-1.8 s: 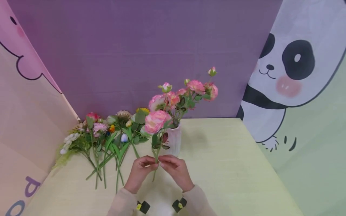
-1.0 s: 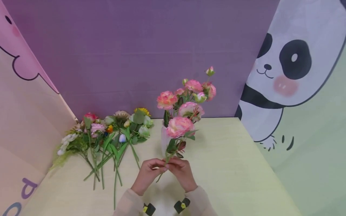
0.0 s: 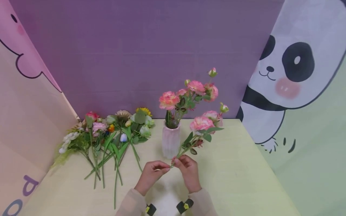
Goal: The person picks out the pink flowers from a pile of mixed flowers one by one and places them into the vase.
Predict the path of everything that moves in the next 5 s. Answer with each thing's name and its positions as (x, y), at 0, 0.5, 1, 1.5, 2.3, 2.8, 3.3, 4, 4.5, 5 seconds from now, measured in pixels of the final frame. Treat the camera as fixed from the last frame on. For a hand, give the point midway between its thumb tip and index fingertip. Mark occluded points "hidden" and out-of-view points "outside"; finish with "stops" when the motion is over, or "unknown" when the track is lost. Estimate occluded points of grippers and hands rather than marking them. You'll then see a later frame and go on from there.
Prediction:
light pink peony spray with bud: (199, 132) (207, 126) (215, 116) (218, 101) (227, 82) (219, 84) (209, 90) (210, 95) (207, 97) (205, 97)
left hand: (171, 168) (165, 173) (150, 168) (138, 165) (135, 165) (131, 163) (119, 161) (102, 160) (96, 161) (96, 157)
right hand: (176, 159) (185, 151) (191, 138) (193, 123) (200, 103) (195, 107) (186, 116) (185, 118) (182, 120) (181, 121)

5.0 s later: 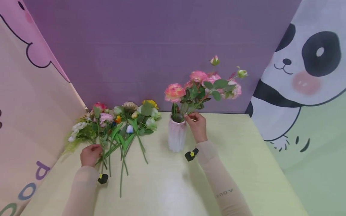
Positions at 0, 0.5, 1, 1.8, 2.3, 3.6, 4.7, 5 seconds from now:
deep pink rose stem: (98, 122) (98, 122) (99, 123) (102, 114) (122, 107) (164, 110) (204, 126) (206, 128)
left hand: (102, 147) (103, 148) (107, 148) (114, 146) (130, 148) (156, 151) (173, 157) (173, 158)
right hand: (187, 116) (189, 117) (195, 129) (189, 143) (183, 149) (176, 155) (179, 147) (181, 146)

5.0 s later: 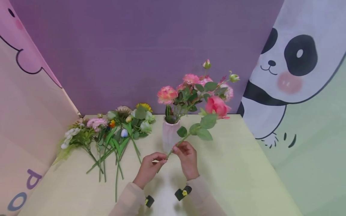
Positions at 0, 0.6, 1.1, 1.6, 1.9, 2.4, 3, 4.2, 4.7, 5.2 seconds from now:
deep pink rose stem: (198, 127) (202, 126) (212, 119) (220, 106) (223, 98) (227, 90) (222, 91) (207, 104) (202, 101) (202, 102)
left hand: (168, 159) (163, 160) (147, 161) (141, 162) (137, 162) (125, 162) (123, 163) (107, 165) (101, 166) (99, 168)
right hand: (175, 147) (180, 142) (190, 134) (198, 118) (198, 111) (202, 103) (195, 107) (182, 118) (181, 119) (180, 120)

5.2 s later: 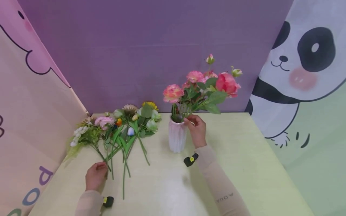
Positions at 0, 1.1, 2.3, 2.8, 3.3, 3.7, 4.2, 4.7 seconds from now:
light pink peony spray with bud: (107, 131) (109, 132) (115, 121) (124, 113) (139, 107) (148, 105) (156, 99) (162, 92)
left hand: (107, 165) (118, 164) (126, 160) (133, 160) (147, 160) (157, 159) (163, 152) (168, 144)
right hand: (186, 119) (187, 142) (188, 149) (183, 150) (167, 152) (160, 146) (161, 137) (165, 130)

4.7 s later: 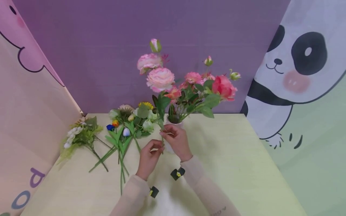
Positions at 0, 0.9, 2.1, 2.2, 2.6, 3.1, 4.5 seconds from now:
light pink peony spray with bud: (159, 93) (185, 65) (170, 80) (166, 82) (155, 93) (147, 98) (145, 100)
left hand: (165, 145) (172, 134) (175, 135) stops
right hand: (162, 131) (178, 106) (175, 110) (174, 111) (172, 117) (171, 119) (165, 114)

